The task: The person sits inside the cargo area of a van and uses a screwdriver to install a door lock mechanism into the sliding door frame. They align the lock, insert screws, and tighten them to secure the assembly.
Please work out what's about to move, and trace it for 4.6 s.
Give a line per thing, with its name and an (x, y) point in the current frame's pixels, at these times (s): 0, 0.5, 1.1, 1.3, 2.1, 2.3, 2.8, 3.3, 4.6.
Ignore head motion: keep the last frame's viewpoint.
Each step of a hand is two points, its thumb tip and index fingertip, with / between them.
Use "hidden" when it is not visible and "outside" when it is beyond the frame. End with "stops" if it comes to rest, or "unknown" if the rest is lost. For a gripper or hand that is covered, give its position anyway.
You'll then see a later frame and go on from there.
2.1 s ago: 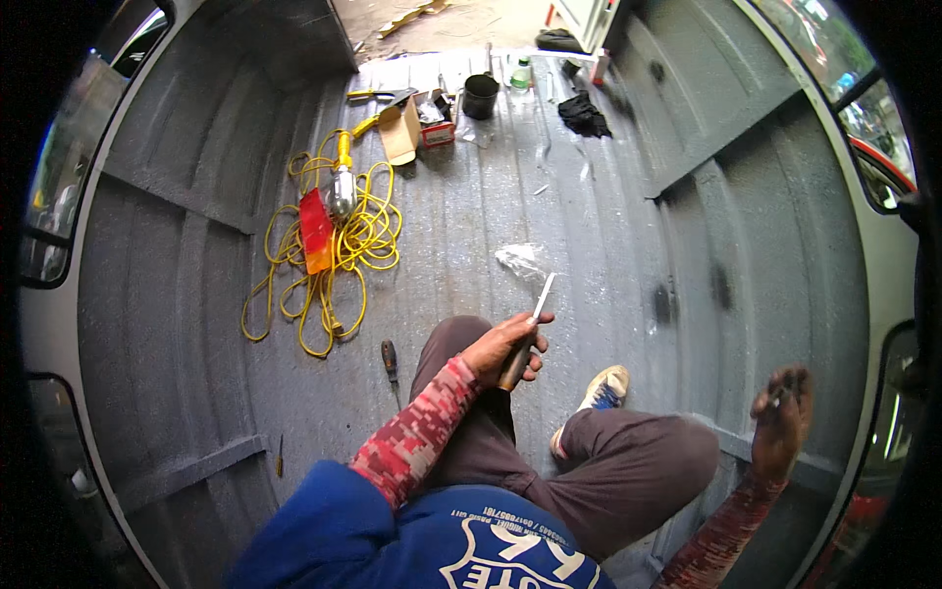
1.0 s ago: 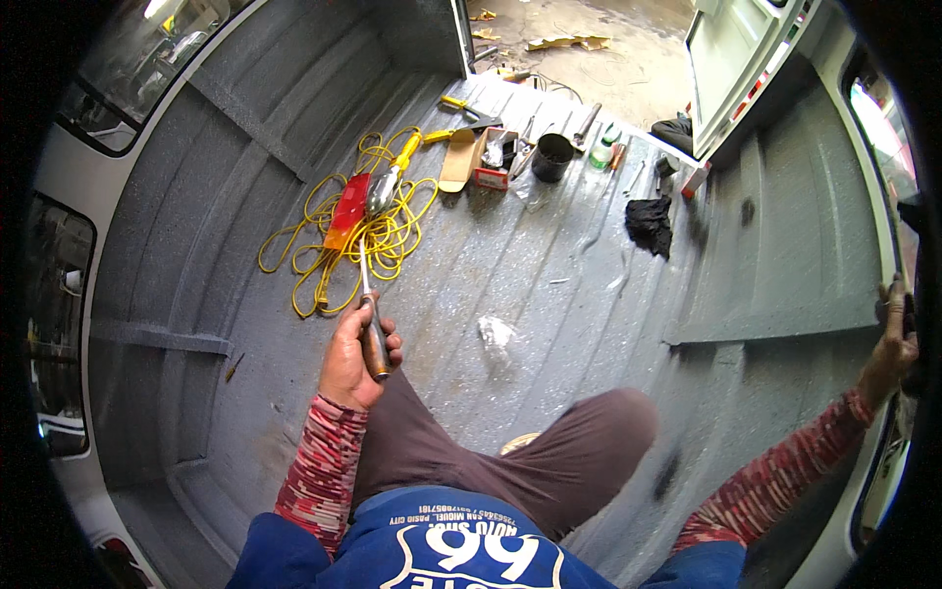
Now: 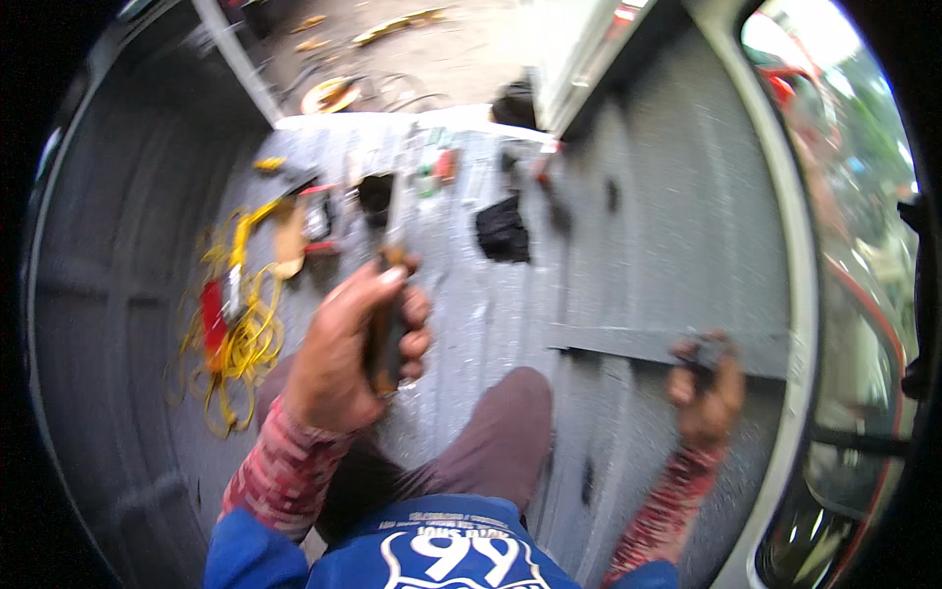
screwdriver with black and orange handle: (390, 287) (409, 299) (506, 298) (544, 300) (504, 285) (496, 284) (498, 275) (463, 334) (546, 403)
small black lock latch: (701, 359) (566, 302) (534, 338) (558, 341) (541, 290) (539, 295) (550, 308) (522, 380) (588, 446)
left hand: (384, 268)/(409, 266) (447, 284)/(440, 305) (531, 343)/(534, 319) (565, 349)/(558, 332) (530, 254)/(526, 262) (526, 259)/(527, 270) (540, 282)/(534, 291) (508, 359)/(501, 351) (566, 442)/(558, 428)
right hand: (732, 353)/(710, 335) (577, 298)/(561, 276) (519, 355)/(509, 321) (545, 353)/(544, 334) unknown

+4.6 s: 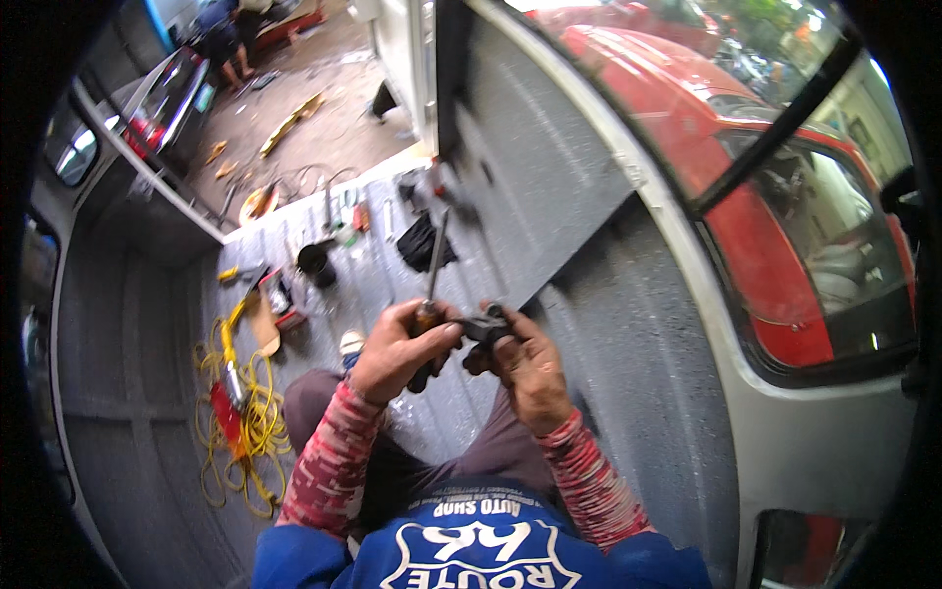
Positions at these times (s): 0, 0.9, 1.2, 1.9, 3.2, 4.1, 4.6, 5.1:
screwdriver with black and orange handle: (428, 306) (429, 320) (436, 322) (446, 329) (498, 366) (493, 377) (489, 381) (482, 379)
small black lock latch: (484, 330) (471, 346) (475, 349) (481, 354) (582, 338) (560, 338) (557, 347) (550, 356)
left hand: (457, 328)/(457, 328) (453, 337)/(448, 346) (456, 338)/(452, 350) (464, 351)/(461, 351) (479, 383)/(497, 351) (482, 391)/(490, 389) (477, 390)/(477, 400) (480, 396)/(468, 386)
right hand: (500, 340)/(483, 307) (498, 346)/(472, 326) (509, 341)/(474, 325) (503, 367)/(484, 330) (565, 341)/(576, 315) (545, 349)/(557, 314) (544, 357)/(555, 325) (538, 365)/(551, 336)

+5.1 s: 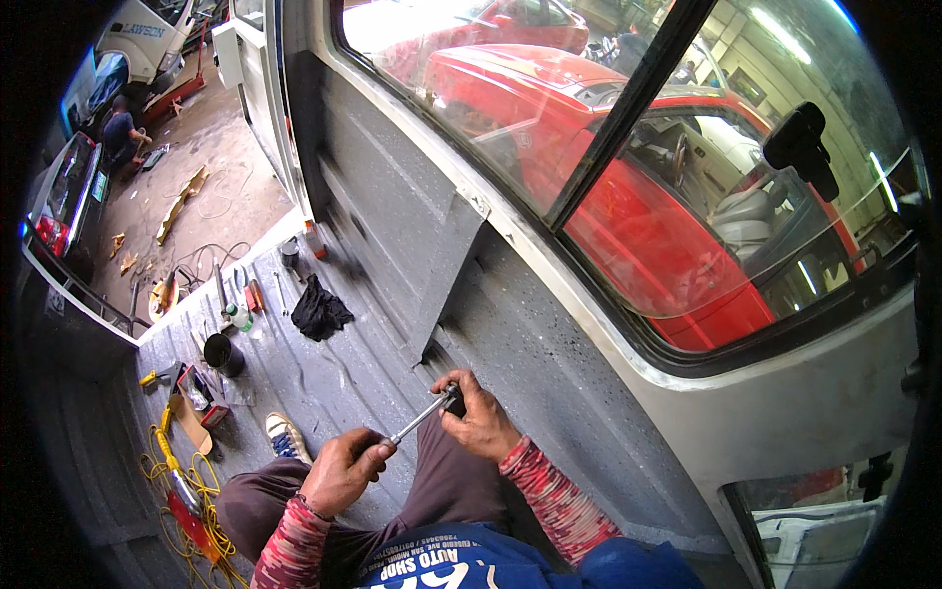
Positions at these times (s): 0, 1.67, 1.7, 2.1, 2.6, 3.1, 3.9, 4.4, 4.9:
screwdriver with black and orange handle: (393, 440) (373, 432) (373, 427) (373, 431) (370, 433) (368, 435) hidden hidden (358, 477)
small black lock latch: (453, 399) (405, 422) (405, 417) (404, 420) (405, 425) (396, 427) stops
left hand: (395, 457)/(383, 449) (396, 421)/(389, 420) (395, 420)/(389, 420) (395, 423)/(389, 423) (391, 432)/(386, 426) (398, 436)/(384, 423) (380, 425)/(377, 421) (374, 419)/(371, 411) (375, 422)/(376, 419)
right hand: (444, 411)/(448, 380) (394, 432)/(400, 403) (393, 430)/(399, 402) (391, 430)/(399, 403) (405, 438)/(396, 406) (398, 444)/(396, 402) (395, 432)/(389, 401) (391, 433)/(384, 403) (390, 432)/(384, 407)

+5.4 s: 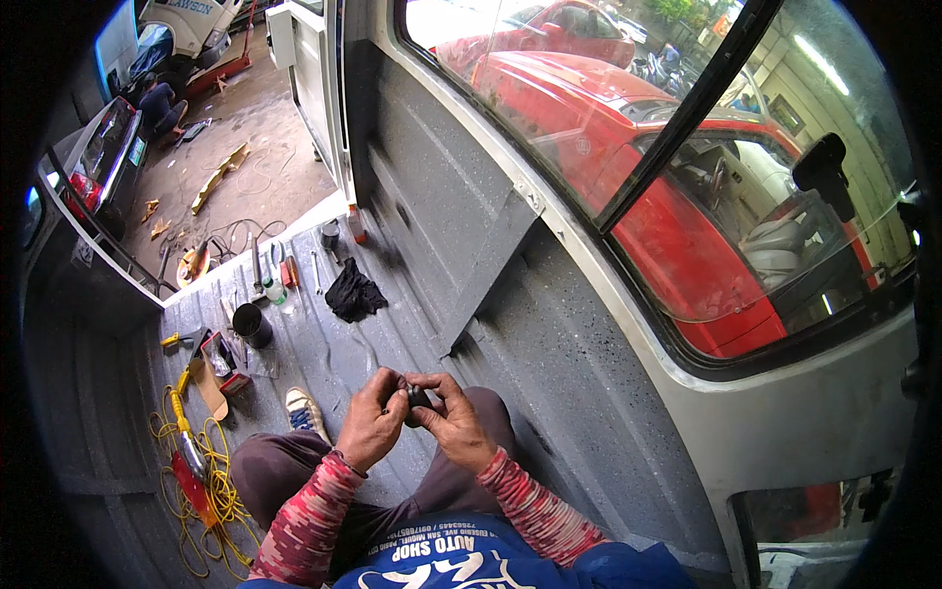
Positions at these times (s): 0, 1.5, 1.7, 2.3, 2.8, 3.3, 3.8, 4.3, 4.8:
screwdriver with black and orange handle: hidden hidden hidden (394, 399) hidden hidden hidden (362, 434) hidden

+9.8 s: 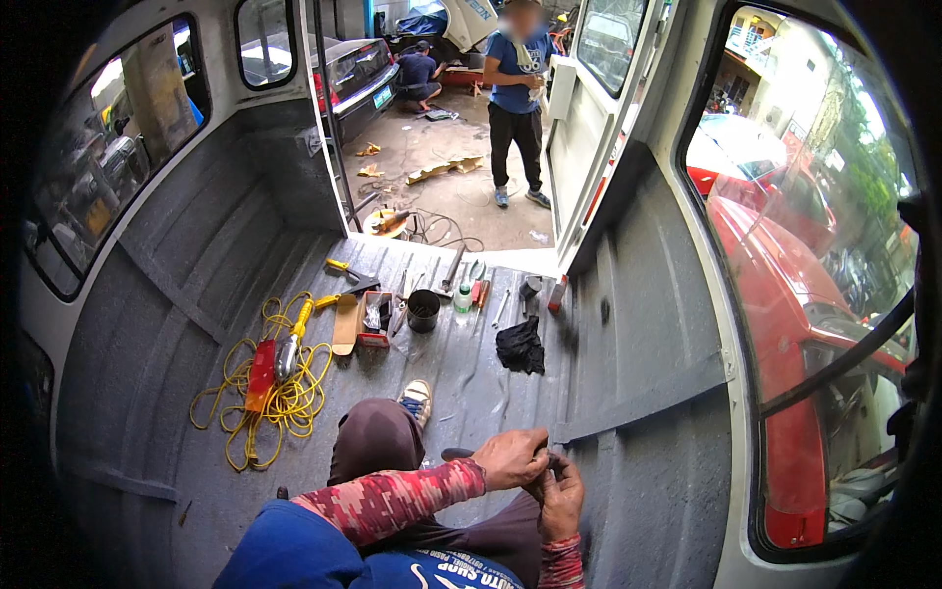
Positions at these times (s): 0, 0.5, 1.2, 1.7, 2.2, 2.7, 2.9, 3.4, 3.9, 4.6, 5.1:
screwdriver with black and orange handle: (468, 455) hidden hidden hidden (472, 460) (471, 458) (470, 457) (517, 459) (505, 457) (483, 478) (464, 516)
small black lock latch: (553, 467) (552, 465) (553, 461) (556, 464) (558, 469) (556, 470) (556, 470) (559, 470) (557, 466) (574, 472) (745, 351)
left hand: (548, 453)/(536, 447) (546, 459)/(543, 451) (546, 456)/(543, 447) (549, 459)/(546, 452) (552, 454)/(546, 448) (548, 457)/(542, 452) (548, 456)/(541, 451) (548, 433)/(551, 426) (546, 441)/(555, 435) (540, 434)/(540, 439) (538, 417)/(525, 458)
right hand: (543, 469)/(547, 456) (543, 472)/(555, 457) (544, 470)/(555, 454) (548, 472)/(557, 457) (548, 472)/(558, 458) (542, 475)/(554, 459) (545, 472)/(555, 459) (563, 471)/(567, 459) (559, 469)/(561, 452) (593, 458)/(584, 451) (736, 342)/(750, 331)

